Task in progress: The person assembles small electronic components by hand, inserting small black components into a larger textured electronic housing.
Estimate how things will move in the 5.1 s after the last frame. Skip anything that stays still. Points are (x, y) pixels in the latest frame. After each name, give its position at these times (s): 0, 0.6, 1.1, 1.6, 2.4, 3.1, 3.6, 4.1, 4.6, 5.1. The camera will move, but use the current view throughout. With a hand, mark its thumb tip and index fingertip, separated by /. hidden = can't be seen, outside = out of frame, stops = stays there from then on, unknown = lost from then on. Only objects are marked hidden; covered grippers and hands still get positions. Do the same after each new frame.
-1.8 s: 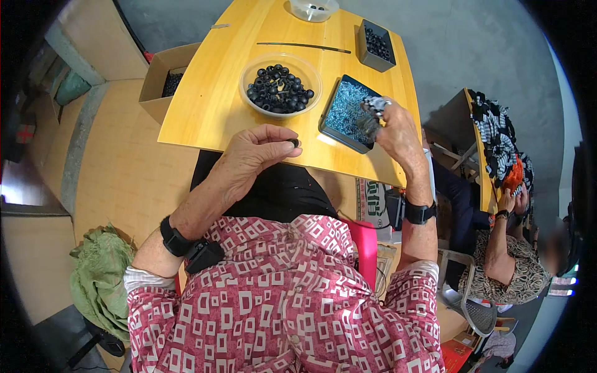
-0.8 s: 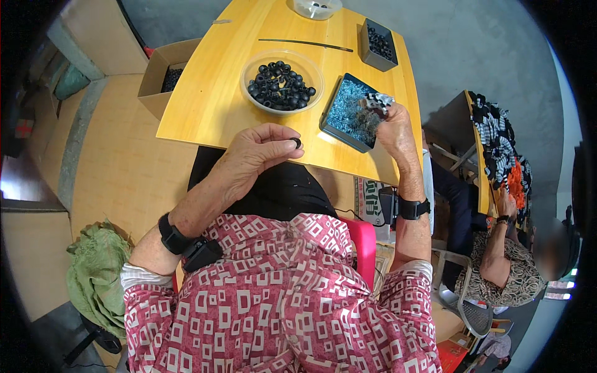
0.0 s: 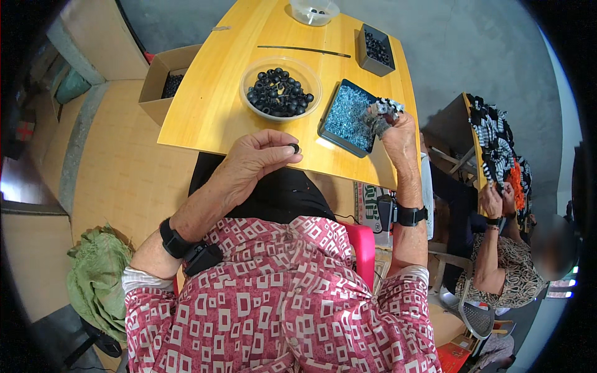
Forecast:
round black plastic cap: (294, 148) (293, 152) (288, 151) (291, 149) (290, 149) (297, 150) (306, 155) (304, 156) (301, 152) (285, 150)
left hand: (289, 150)/(293, 142) (287, 153)/(291, 145) (284, 150)/(288, 143) (285, 148)/(289, 142) (284, 148)/(288, 144) (291, 152)/(295, 144) (298, 156)/(305, 150) (298, 159)/(305, 151) (293, 154)/(302, 146) (278, 153)/(287, 145)
right hand: (370, 119)/(368, 111) (373, 109)/(376, 95) (373, 122)/(369, 117) (366, 111)/(364, 100) (369, 114)/(365, 98) (359, 129)/(359, 115) (320, 165)/(320, 147) (317, 163)/(315, 146) (320, 171)/(316, 155) (327, 130)/(333, 115)

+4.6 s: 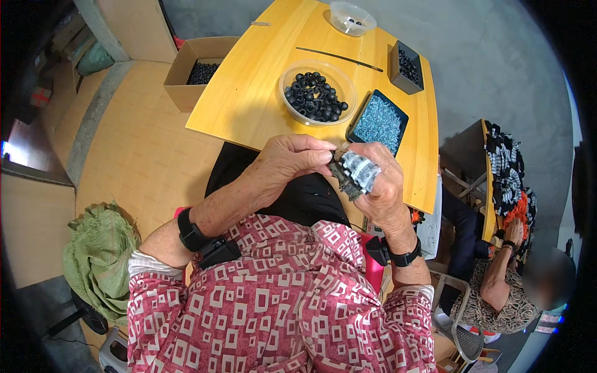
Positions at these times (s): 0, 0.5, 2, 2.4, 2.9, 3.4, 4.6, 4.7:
round black plastic cap: (333, 156) (319, 151) (306, 137) (306, 137) (309, 137) (314, 142) (323, 152) (323, 152)
small black plastic insert: hidden hidden hidden hidden (325, 121) (324, 140) (336, 148) (336, 148)
left hand: (327, 156)/(334, 150) (312, 153)/(320, 147) (299, 143)/(305, 137) (297, 138)/(303, 133) (302, 139)/(308, 130) (307, 144)/(314, 134) (316, 156)/(324, 145) (316, 156)/(324, 145)
right hand: (348, 176)/(349, 160) (363, 137)/(370, 124) (327, 98)/(327, 94) (339, 96)/(330, 89) (334, 128)/(329, 115) (333, 156)/(333, 137) (337, 163)/(345, 146) (337, 164)/(345, 146)

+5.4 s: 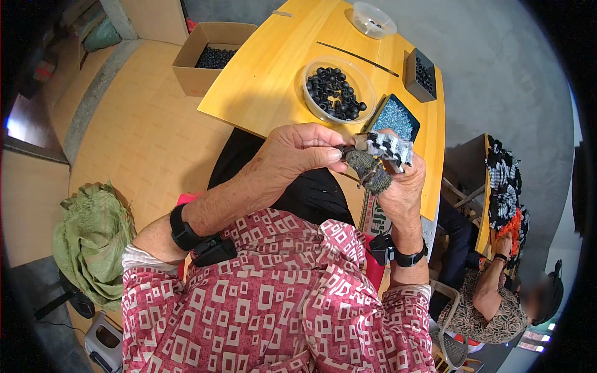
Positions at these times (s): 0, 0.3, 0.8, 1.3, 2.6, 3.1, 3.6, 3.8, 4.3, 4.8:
left hand: (338, 156)/(345, 145) (339, 156)/(345, 147) (340, 159)/(347, 148) (341, 161)/(348, 148) (337, 161)/(343, 150) (335, 161)/(338, 153) (332, 163)/(334, 158) (336, 163)/(336, 161) (336, 156)/(339, 157) (338, 155)/(342, 159)
right hand: (354, 167)/(358, 148) (356, 166)/(361, 149) (363, 165)/(370, 148) (362, 166)/(370, 152) (354, 169)/(357, 158) (348, 176)/(350, 161) (342, 176)/(347, 165) (342, 179)/(346, 168) (343, 174)/(346, 161) (344, 173)/(353, 153)

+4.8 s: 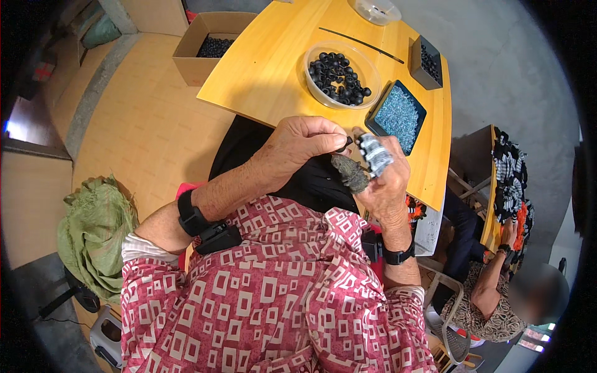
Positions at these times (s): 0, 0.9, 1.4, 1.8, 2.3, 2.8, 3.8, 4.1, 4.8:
round black plastic cap: (346, 143) (347, 151) (351, 153) (354, 154) (344, 153) hidden hidden hidden (343, 146)
left hand: (341, 142)/(345, 146) (342, 148)/(346, 148) (343, 151)/(348, 147) (346, 149)/(352, 134) (345, 132)/(348, 123) (351, 112)/(366, 127) (342, 136)/(347, 133) (345, 138)/(349, 136) (341, 118)/(346, 117)
right hand: (348, 160)/(357, 140) (344, 160)/(358, 149) (347, 162)/(359, 150) (346, 159)/(364, 153) (343, 160)/(356, 152) (326, 166)/(331, 147) (358, 155)/(360, 136) (362, 152)/(363, 135) (361, 163)/(364, 149)

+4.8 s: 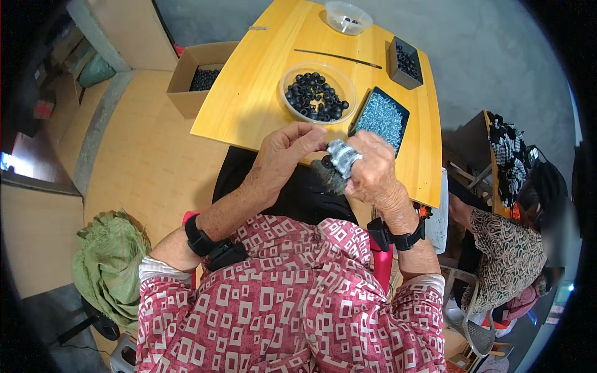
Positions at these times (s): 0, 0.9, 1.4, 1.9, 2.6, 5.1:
round black plastic cap: (327, 161) (348, 149) (349, 156) (354, 158) hidden hidden
left hand: (319, 136)/(326, 134) (319, 122)/(335, 128) (332, 136)/(344, 139) (334, 150)/(339, 140) (173, 24)/(173, 7) unknown
right hand: (347, 175)/(347, 161) (336, 158)/(353, 143) (344, 160)/(360, 153) (352, 168)/(360, 157) (355, 162)/(367, 155) (324, 174)/(330, 170)

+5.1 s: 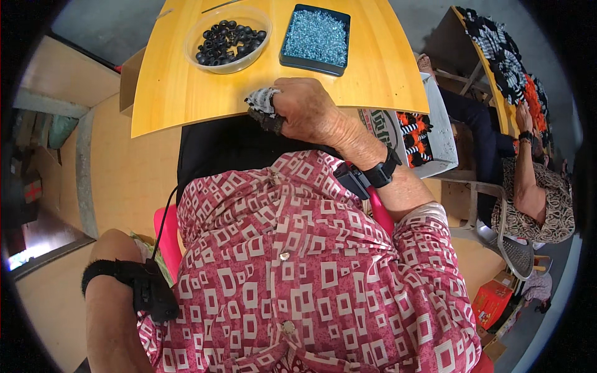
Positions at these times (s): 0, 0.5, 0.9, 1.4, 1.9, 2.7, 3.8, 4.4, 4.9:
small black plastic ring piece: hidden hidden hidden hidden hidden (216, 72) (221, 76) (232, 79) (234, 71)
right hand: (271, 115)/(275, 107) (283, 101)/(283, 93) (318, 59)/(316, 47) (275, 23)/(281, 18) (253, 37)/(246, 35) (223, 83)/(213, 57) (234, 93)/(229, 68) (237, 98)/(237, 67) (242, 83)/(237, 63)

